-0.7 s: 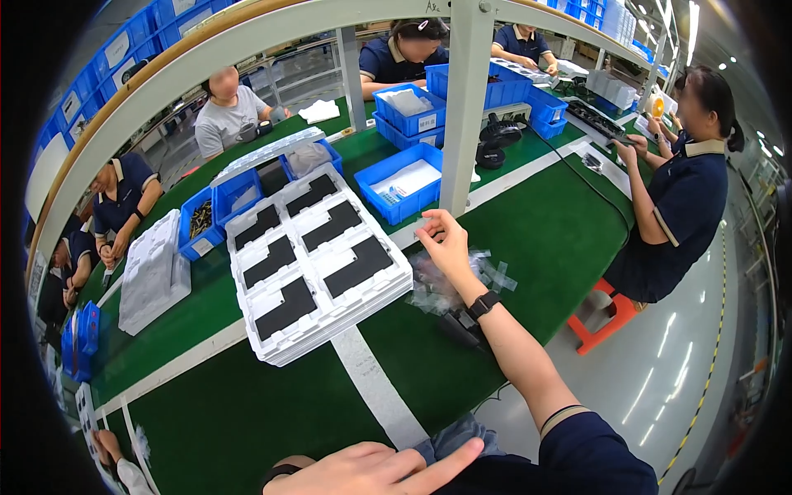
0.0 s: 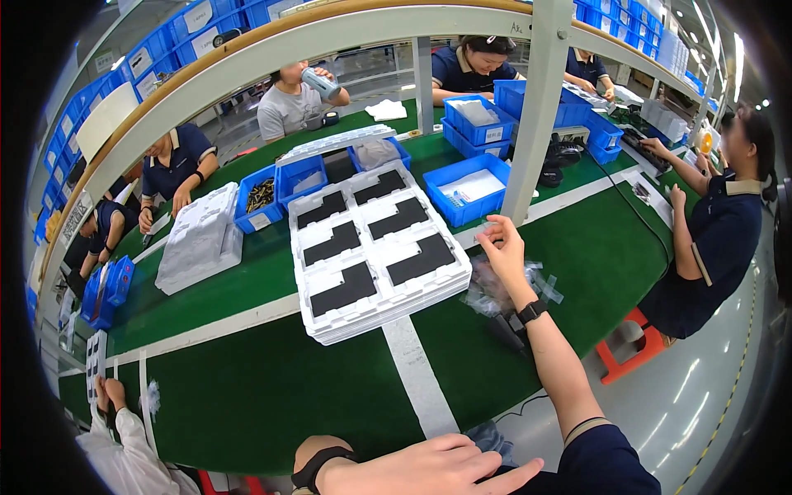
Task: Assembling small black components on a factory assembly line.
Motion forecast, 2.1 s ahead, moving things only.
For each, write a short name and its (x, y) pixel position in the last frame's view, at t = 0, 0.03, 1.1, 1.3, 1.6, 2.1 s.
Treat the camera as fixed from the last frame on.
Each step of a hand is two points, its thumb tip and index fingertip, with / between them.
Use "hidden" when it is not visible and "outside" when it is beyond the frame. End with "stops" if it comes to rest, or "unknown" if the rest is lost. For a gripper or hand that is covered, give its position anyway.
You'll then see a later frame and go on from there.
left hand: outside/(535, 465) outside/(537, 467) outside/(554, 488) outside outside outside/(547, 481)

